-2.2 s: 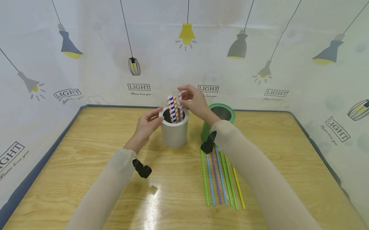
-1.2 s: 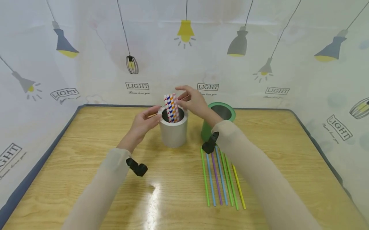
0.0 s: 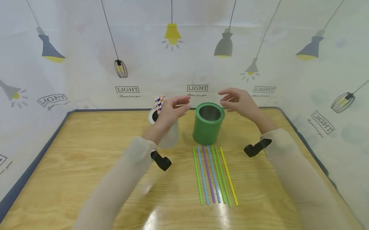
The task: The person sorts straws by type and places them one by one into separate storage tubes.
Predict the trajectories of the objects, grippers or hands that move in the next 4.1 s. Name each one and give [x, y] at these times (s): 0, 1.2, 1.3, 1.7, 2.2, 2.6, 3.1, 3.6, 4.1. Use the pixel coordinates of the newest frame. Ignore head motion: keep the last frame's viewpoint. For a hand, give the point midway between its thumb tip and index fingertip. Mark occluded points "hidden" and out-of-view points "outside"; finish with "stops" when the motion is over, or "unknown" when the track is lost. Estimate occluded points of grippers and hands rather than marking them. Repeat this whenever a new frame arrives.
yellow plastic straw: [229, 175] [229, 175] [229, 175] [229, 175] [229, 174] [232, 173] [235, 164] [234, 141] [229, 116]
left hand: [190, 102] [201, 111] stops
right hand: [218, 99] [222, 141] [221, 142] [220, 147] [220, 148] [221, 149] [225, 140] [229, 117] [227, 93]

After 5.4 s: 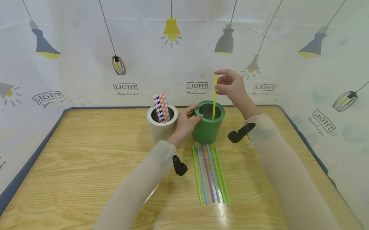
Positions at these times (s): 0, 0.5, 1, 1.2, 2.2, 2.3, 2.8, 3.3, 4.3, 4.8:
yellow plastic straw: [214, 100] [209, 108] stops
right hand: [213, 81] [207, 95] [205, 98] [205, 97] [223, 114] [224, 118] [223, 137] [217, 149] stops

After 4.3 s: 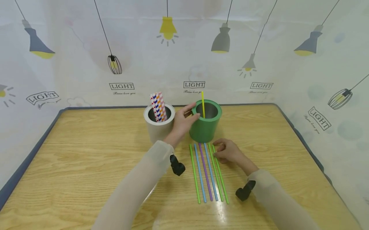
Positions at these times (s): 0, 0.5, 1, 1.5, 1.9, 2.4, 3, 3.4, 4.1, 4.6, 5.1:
green plastic straw: [221, 174] [223, 174] [228, 171] [233, 153] [232, 132] [228, 102] [218, 82] [213, 95] [209, 105] [207, 105] [205, 105]
right hand: [213, 148] [215, 148] [218, 144] [226, 126] [226, 107] [224, 79] [219, 60] [213, 75] [208, 94] stops

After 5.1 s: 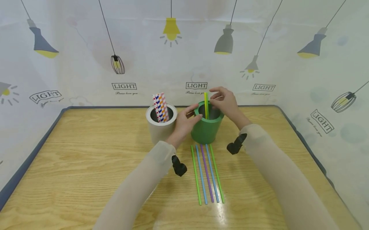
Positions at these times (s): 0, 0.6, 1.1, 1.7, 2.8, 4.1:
light green plastic straw: [217, 173] [217, 173] [217, 173] [217, 173] [218, 173] [225, 168]
right hand: [209, 97] [217, 101] [225, 111] [219, 136] [211, 147] [216, 142]

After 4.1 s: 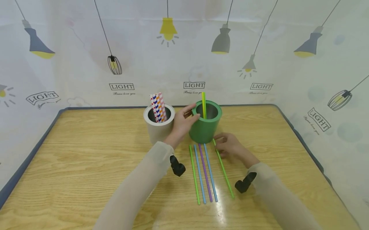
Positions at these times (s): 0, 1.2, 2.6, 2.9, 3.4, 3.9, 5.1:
light green plastic straw: [223, 167] [229, 117] [216, 101] [211, 105] [208, 106] stops
right hand: [214, 141] [228, 93] [216, 86] [211, 93] [207, 96] [207, 95] [222, 119]

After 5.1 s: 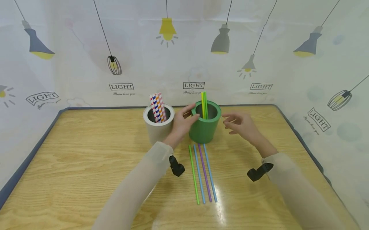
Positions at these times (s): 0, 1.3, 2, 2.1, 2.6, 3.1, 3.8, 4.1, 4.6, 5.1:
blue plastic straw: [210, 172] [210, 172] [214, 171] [215, 171] [218, 171] [221, 170] [228, 155] [229, 144] [223, 119] [218, 94]
right hand: [222, 119] [206, 148] [205, 149] [206, 149] [207, 149] [210, 146] [221, 129] [223, 117] [219, 95] [219, 71]

